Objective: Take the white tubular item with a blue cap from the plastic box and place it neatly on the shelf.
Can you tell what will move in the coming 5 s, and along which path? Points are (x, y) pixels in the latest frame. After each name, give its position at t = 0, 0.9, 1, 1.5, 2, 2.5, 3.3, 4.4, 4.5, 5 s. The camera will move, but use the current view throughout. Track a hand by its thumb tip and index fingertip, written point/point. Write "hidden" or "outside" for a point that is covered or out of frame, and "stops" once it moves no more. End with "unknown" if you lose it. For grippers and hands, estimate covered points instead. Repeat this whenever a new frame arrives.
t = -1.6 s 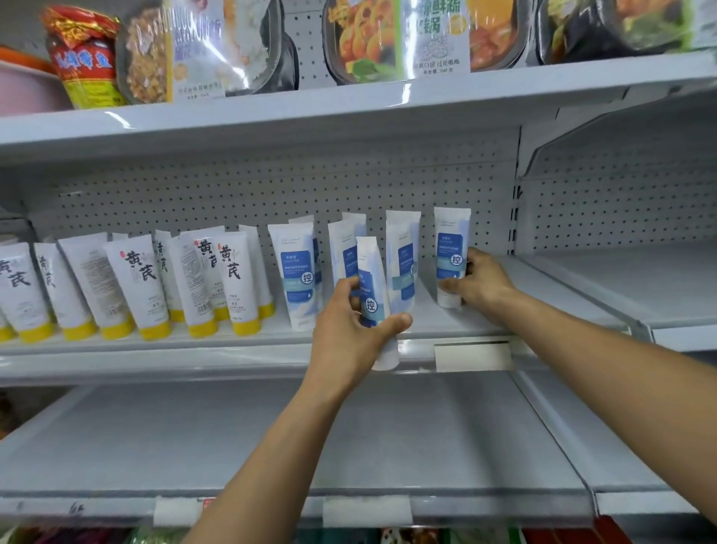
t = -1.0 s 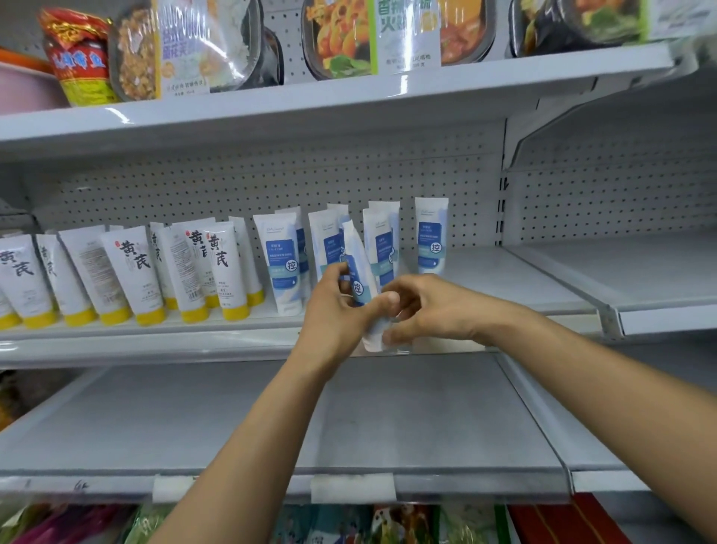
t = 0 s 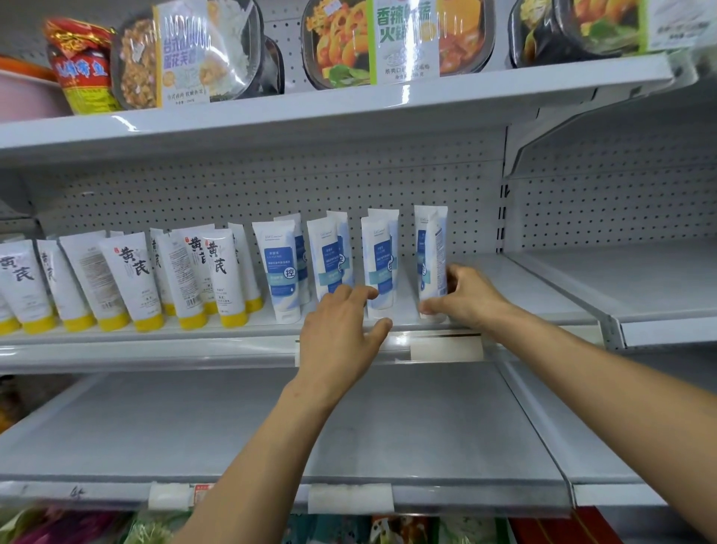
white tube with blue label: hidden hidden hidden hidden outside outside outside (190, 442) (267, 418) (515, 260)
white tube with blue label: hidden hidden hidden hidden outside outside outside (144, 458) (223, 433) (418, 328)
left hand: (390, 313)/(374, 284) (357, 378)/(341, 350) (331, 404)/(315, 371) outside outside outside outside (170, 460)/(168, 431) (245, 435)/(236, 405) (441, 342)/(407, 296)
right hand: (417, 308)/(428, 275) (410, 370)/(409, 342) (384, 392)/(383, 361) (66, 520)/(77, 473) outside outside outside (178, 486)/(203, 461) (256, 468)/(282, 435) (495, 301)/(498, 279)

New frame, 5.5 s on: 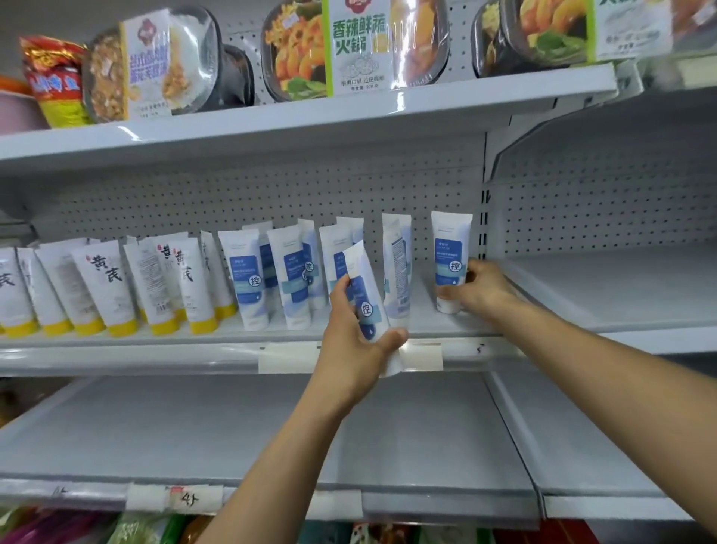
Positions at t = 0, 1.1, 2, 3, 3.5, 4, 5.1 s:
white tube with blue label: (450, 260) (442, 240) stops
white tube with blue label: (370, 306) (391, 287) (449, 269) stops
left hand: (407, 328)/(355, 268) (411, 283)/(391, 273) (410, 333)/(397, 319) (224, 496)/(218, 452) outside outside outside
right hand: (434, 293)/(442, 271) (385, 358)/(410, 317) (431, 316)/(443, 280) (296, 475)/(296, 417) outside outside outside

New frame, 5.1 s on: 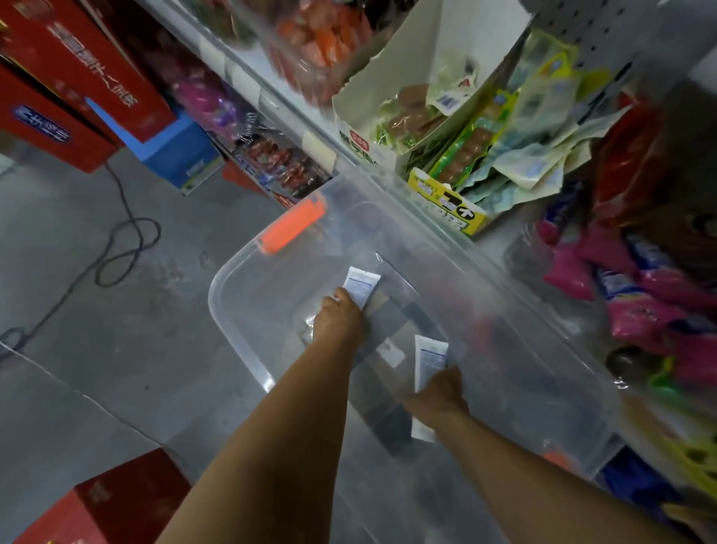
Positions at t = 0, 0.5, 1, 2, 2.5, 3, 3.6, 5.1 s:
white tube with blue label: (428, 384) (544, 510) hidden hidden hidden hidden hidden hidden
white tube with blue label: (350, 297) (422, 479) hidden hidden hidden hidden hidden hidden
left hand: (352, 323)/(334, 295) (446, 492)/(449, 493) unknown
right hand: (399, 398)/(443, 377) (520, 501)/(517, 532) unknown

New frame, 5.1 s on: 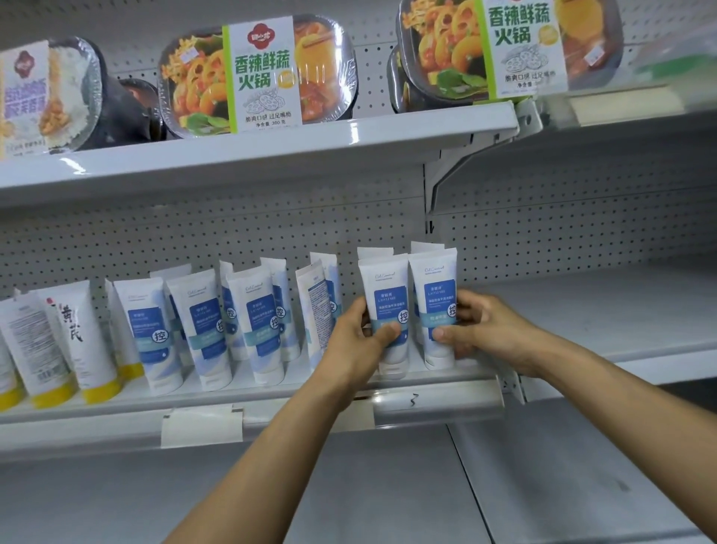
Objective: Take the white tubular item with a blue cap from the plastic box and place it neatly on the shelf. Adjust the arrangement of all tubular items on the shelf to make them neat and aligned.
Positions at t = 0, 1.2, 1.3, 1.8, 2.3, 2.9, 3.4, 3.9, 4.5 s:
white tube with blue label: (328, 286) (328, 286) (328, 286) (328, 286) (328, 286) (328, 284) (336, 295) stops
white tube with blue label: (375, 255) (375, 255) (375, 255) (366, 276) (381, 254) (363, 279) (362, 283) (362, 286) (347, 274)
white tube with blue label: (423, 249) (423, 249) (423, 249) (416, 257) (413, 264) (417, 294) stops
left hand: (398, 324)/(391, 301) (370, 203)/(386, 178) (374, 218)/(391, 204) (380, 256)/(380, 257) (386, 254)/(390, 256) (313, 263)/(337, 255) (340, 267)/(342, 269) (343, 266)/(348, 267) (284, 260)/(337, 264)
right hand: (434, 338)/(424, 305) (443, 214)/(447, 224) (425, 222)/(434, 231) (420, 257)/(416, 258) (421, 256)/(413, 258) (369, 245)/(364, 241) (364, 264)/(362, 267) (364, 263)/(361, 265) (365, 261)/(360, 257)

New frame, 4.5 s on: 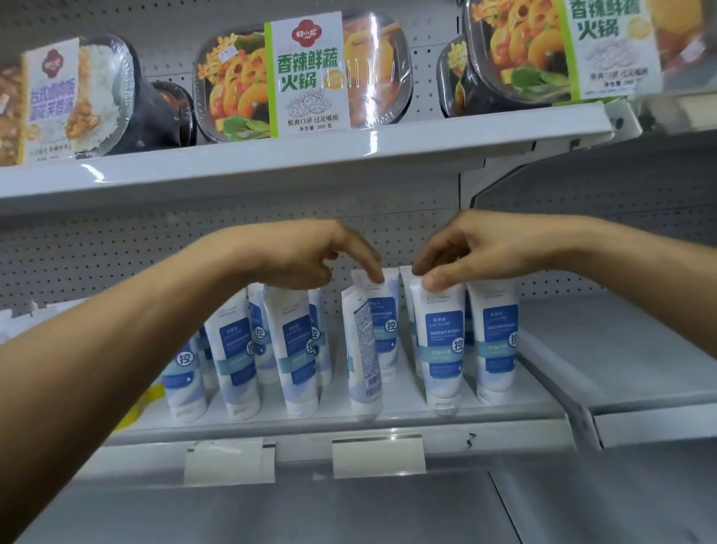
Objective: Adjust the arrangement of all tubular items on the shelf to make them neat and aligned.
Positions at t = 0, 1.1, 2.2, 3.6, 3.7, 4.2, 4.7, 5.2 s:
white tube with blue label: (383, 322) hidden (350, 321) (352, 328) stops
white tube with blue label: (362, 350) (384, 343) stops
white tube with blue label: (295, 350) (295, 350) (295, 350) (295, 350) (297, 351) (332, 346) stops
white tube with blue label: (318, 334) (318, 334) (316, 290) (333, 276) stops
left hand: (325, 278)/(386, 284) (394, 309)/(393, 302) (309, 294)/(321, 290) (318, 242)/(292, 271) (318, 298)/(286, 308) (331, 309)/(333, 306) (332, 309)/(338, 303) (333, 310)/(340, 303)
right hand: (421, 282)/(411, 275) (426, 312)/(425, 305) (355, 273)/(353, 271) (334, 252)/(355, 265) (334, 288)/(351, 291) (361, 319)/(366, 312) stops

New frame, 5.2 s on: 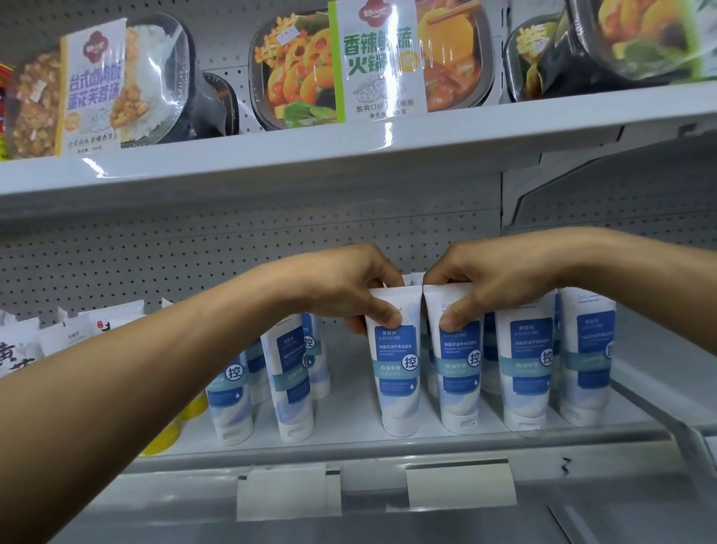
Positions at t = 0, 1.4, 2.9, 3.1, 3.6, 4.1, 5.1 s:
white tube with blue label: (413, 279) (369, 324) (365, 337) stops
white tube with blue label: (288, 372) (288, 372) (313, 361) (332, 364) (337, 363) stops
white tube with blue label: (315, 353) (320, 337) (350, 285) (350, 285) (350, 285) (350, 285) (328, 337)
white tube with blue label: (255, 362) (255, 362) (255, 362) (255, 362) (255, 362) (255, 362) (278, 343)
left hand: (404, 318)/(407, 310) (330, 292)/(337, 290) (315, 318)/(319, 314) (335, 317)/(340, 312) (341, 317)/(347, 311) (261, 253)/(271, 248) (287, 298)/(291, 297)
right hand: (436, 328)/(439, 323) (368, 297)/(367, 300) (367, 331)/(377, 325) (368, 330)/(379, 324) (370, 332)/(373, 325) (328, 257)/(339, 263) (310, 296)/(318, 298)

